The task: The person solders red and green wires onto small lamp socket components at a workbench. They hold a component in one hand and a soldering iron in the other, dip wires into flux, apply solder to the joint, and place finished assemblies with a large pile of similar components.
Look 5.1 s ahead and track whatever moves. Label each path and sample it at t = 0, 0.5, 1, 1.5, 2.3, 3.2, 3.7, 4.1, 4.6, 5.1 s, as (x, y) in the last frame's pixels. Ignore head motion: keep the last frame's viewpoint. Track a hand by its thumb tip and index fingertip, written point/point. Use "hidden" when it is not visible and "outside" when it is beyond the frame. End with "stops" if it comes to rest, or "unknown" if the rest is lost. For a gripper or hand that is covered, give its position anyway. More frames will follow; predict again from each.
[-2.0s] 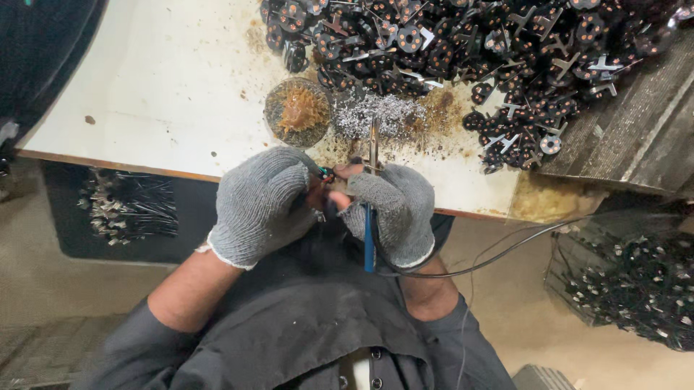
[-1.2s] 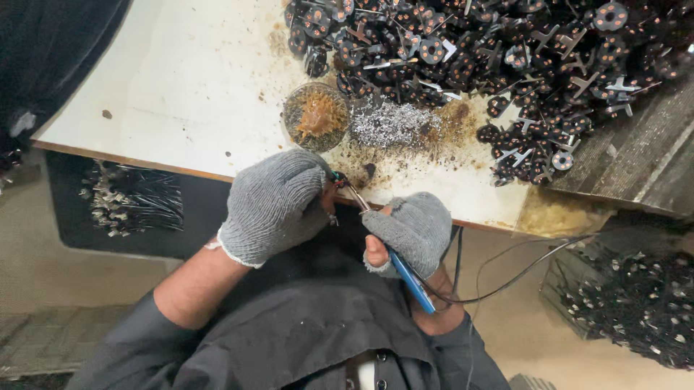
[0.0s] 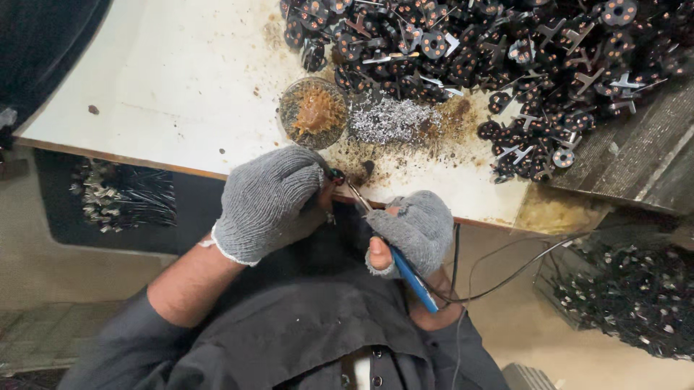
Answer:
blue-handled soldering iron: (390, 247) (384, 249) (384, 250) (403, 241) (412, 209) (406, 198) (443, 202) (537, 138) (416, 217) (420, 235)
black cable with red and green wires: (327, 182) (328, 181) (329, 181) (328, 180) (330, 180) (272, 196) (303, 74) outside stops
round black lamp socket component: hidden hidden hidden hidden hidden hidden hidden (509, 109) (358, 207) (362, 207)
left hand: (326, 193)/(318, 189) (328, 197)/(316, 189) (330, 192)/(318, 189) (329, 193)/(317, 188) (329, 190)/(319, 188) (245, 235)/(247, 205) unknown
right hand: (367, 238)/(371, 219) (362, 238)/(364, 220) (360, 238)/(364, 219) (374, 230)/(387, 217) (404, 202)/(391, 190) (363, 196)/(403, 170) (391, 179)/(445, 173) (498, 119)/(565, 107) (362, 205)/(390, 197) (372, 226)/(372, 210)

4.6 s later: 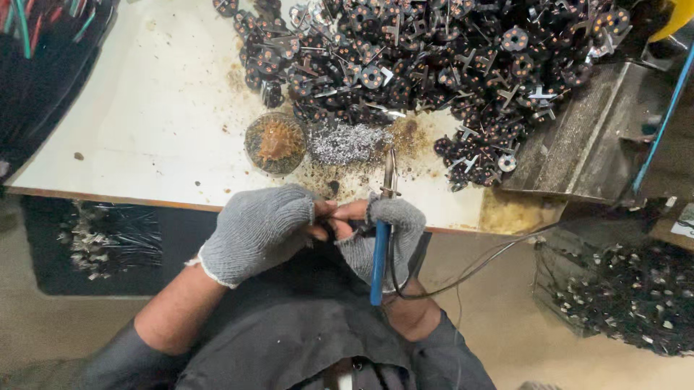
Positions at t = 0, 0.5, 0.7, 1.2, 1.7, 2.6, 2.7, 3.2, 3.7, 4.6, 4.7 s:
blue-handled soldering iron: (383, 229) (382, 243) (397, 239) (401, 206) (400, 207) (400, 210) (404, 212) (401, 211) (398, 213) (372, 214) (371, 213)
round black lamp socket component: (329, 224) (330, 223) (311, 219) (326, 200) stops
left hand: (322, 231)/(329, 210) (320, 232)/(314, 215) (315, 226)/(316, 220) (310, 239)/(326, 210) (222, 68)/outside (308, 60)/(322, 15) (310, 62)/(325, 22) (308, 87)/(332, 55) (324, 305)/(334, 279) (148, 160)/(138, 156) (104, 163)/(97, 155)
right hand: (333, 222)/(356, 212) (338, 238)/(338, 224) (367, 220)/(372, 209) (365, 198)/(395, 183) (364, 196)/(398, 180) (364, 196)/(379, 202) (367, 196)/(379, 204) (367, 194)/(380, 201) (352, 203)/(370, 205) (329, 206)/(350, 197) (330, 204)/(349, 198)

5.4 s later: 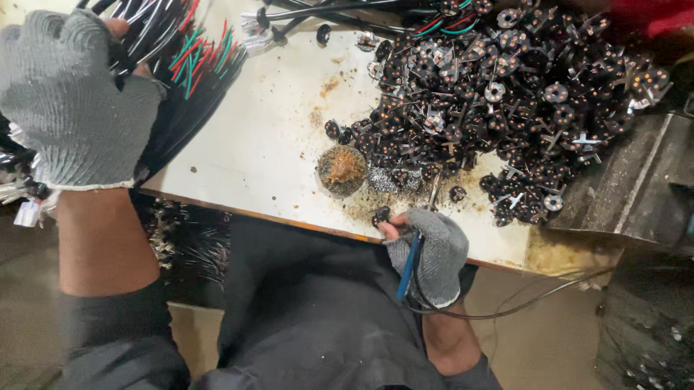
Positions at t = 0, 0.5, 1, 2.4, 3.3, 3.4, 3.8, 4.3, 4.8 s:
blue-handled soldering iron: (419, 236) (437, 251) (476, 293) (428, 254) (437, 254) (437, 254) (440, 261) (424, 244) (417, 240)
black cable with red and green wires: (146, 49) (265, 145) (360, 282) (367, 251) (364, 249) (365, 250) (363, 251) (297, 179) (304, 179)
left hand: (115, 96)/(113, 66) (177, 223)/(188, 207) (309, 302)/(308, 287) (362, 261)/(362, 248) (362, 258)/(362, 248) (362, 259)/(362, 248) (368, 261)/(363, 252) (315, 182)/(304, 183) (323, 181)/(310, 184)
right hand: (380, 223)/(407, 219) (389, 241)/(405, 228) (414, 274)/(421, 267) (370, 259)/(404, 234) (383, 250)/(393, 247) (382, 251)/(400, 244) (385, 256)/(393, 250) (387, 224)/(405, 224) (377, 227)/(392, 213)

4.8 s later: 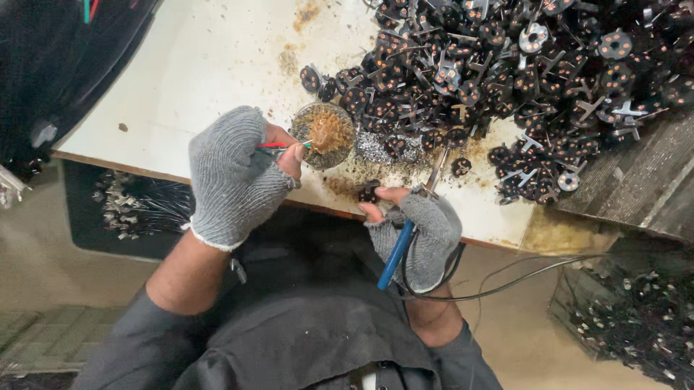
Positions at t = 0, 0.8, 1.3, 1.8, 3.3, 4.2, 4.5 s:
blue-handled soldering iron: (410, 223) (406, 250) (406, 266) (399, 268) (395, 269) (404, 265) (408, 262)
round black lamp socket component: (368, 194) (354, 199) stops
black cable with red and green wires: (273, 146) (333, 219) stops
left hand: (299, 148)/(282, 152) (335, 232)/(326, 214) (335, 231)/(325, 210) (337, 229)/(328, 210) (344, 217)/(333, 205) (342, 222)/(331, 206) (339, 224)/(333, 204)
right hand: (364, 204)/(382, 190) (379, 263)/(394, 227) (377, 259)/(385, 241) (374, 260)/(379, 242) (372, 262)/(372, 244) (380, 255)/(382, 235) (383, 251)/(393, 235)

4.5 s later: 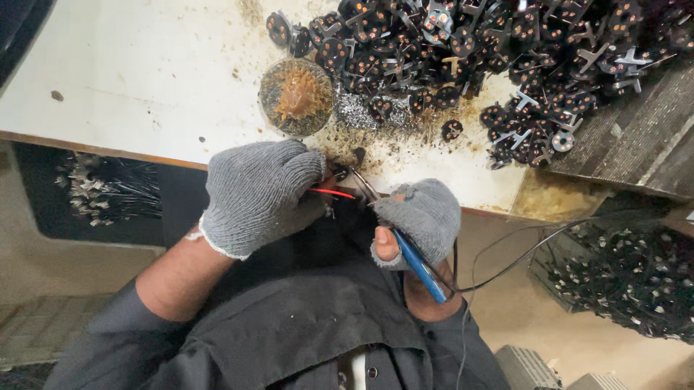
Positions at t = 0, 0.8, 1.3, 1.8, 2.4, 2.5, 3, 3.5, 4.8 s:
blue-handled soldering iron: (398, 235) (390, 234) (418, 243) (421, 227) (396, 190) (406, 191) (427, 204) (420, 205) (410, 213)
black cable with red and green wires: (321, 191) (324, 189) (326, 189) (326, 192) (326, 187) (325, 185) (347, 195) (344, 202) (332, 197)
left hand: (323, 198)/(315, 177) (326, 197)/(314, 180) (325, 200)/(315, 181) (324, 197)/(316, 182) (327, 215)/(321, 176) (328, 217)/(322, 181) (334, 201)/(326, 195) (331, 204)/(325, 197) (333, 210)/(327, 193)
right hand: (372, 225)/(381, 207) (361, 230)/(367, 217) (387, 223)/(396, 209) (389, 221)/(399, 191) (353, 174)/(354, 164) (357, 182)/(376, 168) (357, 208)/(422, 188) (360, 210)/(419, 192) (352, 214)/(406, 205)

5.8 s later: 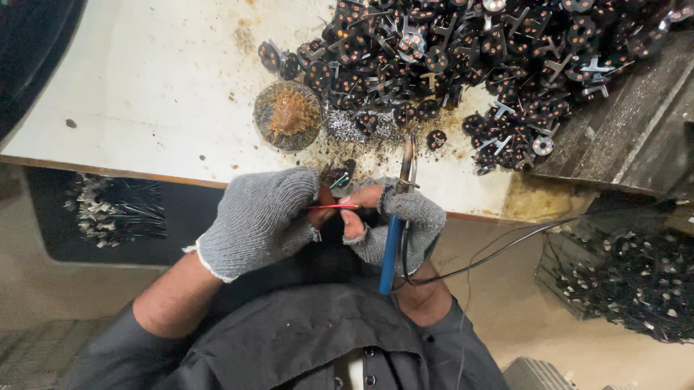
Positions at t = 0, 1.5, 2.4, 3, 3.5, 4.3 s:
blue-handled soldering iron: (397, 217) (405, 217) (416, 231) (419, 202) (419, 204) (411, 215)
round black lamp socket component: (339, 178) (342, 179) (269, 155) (248, 81) (232, 73) (289, 191)
black cable with red and green wires: (325, 207) (331, 210) (280, 200) (232, 130) (222, 128) (252, 222)
left hand: (323, 219)/(321, 203) (323, 224)/(316, 212) (284, 191)/(258, 202) (256, 144)/(235, 138) (251, 135)/(228, 136) (276, 240)/(251, 226)
right hand: (341, 223)/(394, 204) (342, 216)/(370, 206) (351, 215)/(377, 207) (365, 187)/(410, 182) (367, 184)/(408, 183) (354, 206)/(391, 196)

